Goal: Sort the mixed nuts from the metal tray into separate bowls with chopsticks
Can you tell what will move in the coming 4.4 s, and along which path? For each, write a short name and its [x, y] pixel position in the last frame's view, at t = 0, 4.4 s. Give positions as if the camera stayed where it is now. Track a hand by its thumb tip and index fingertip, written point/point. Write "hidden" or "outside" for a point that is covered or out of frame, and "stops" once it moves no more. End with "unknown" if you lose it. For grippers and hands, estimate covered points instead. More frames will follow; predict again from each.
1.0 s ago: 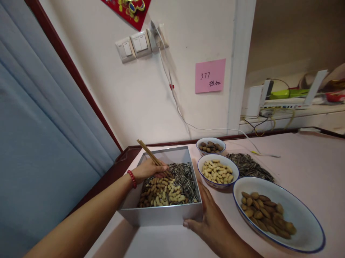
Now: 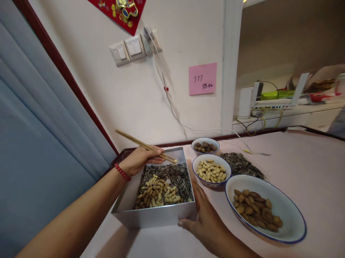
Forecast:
wooden chopsticks: [147, 146] [161, 137]
left hand: [163, 152]/[164, 152] [182, 145]/[184, 143]

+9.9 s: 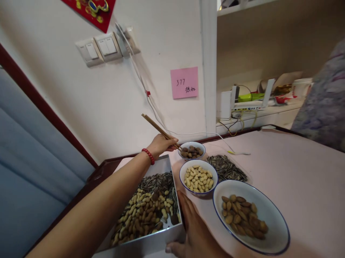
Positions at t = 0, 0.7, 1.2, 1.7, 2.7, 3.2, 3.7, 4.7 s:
wooden chopsticks: [163, 133] [128, 170] [132, 180] [134, 180] [158, 133] [139, 139] [141, 185] [148, 188]
round dark brown nut: [155, 196] [155, 196] [155, 196] [154, 198] [178, 149] hidden hidden hidden
left hand: [179, 140]/[179, 141] [149, 182]/[151, 182] [150, 191]/[153, 189] [152, 192]/[154, 191] [175, 140]/[175, 141] [164, 146]/[165, 145] [157, 204]/[165, 202] [164, 207]/[168, 206]
right hand: [172, 251]/[178, 193] [175, 244]/[179, 192] unknown

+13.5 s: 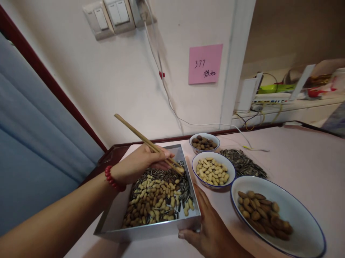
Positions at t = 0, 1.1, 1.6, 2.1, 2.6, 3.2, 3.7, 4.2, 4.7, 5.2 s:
wooden chopsticks: [149, 143] [151, 162] [156, 165] [153, 168] [154, 165] [142, 151] [183, 132] [152, 141] [142, 151] [153, 164]
pale peanut: hidden hidden hidden hidden [175, 190] [173, 168] [214, 158] hidden hidden hidden
left hand: [173, 154]/[175, 157] [170, 176]/[171, 177] [173, 178]/[172, 180] [172, 183]/[174, 181] [174, 178]/[173, 181] [160, 155]/[164, 157] [204, 140]/[204, 143] [180, 155]/[180, 154] [164, 160]/[166, 162] [168, 176]/[167, 177]

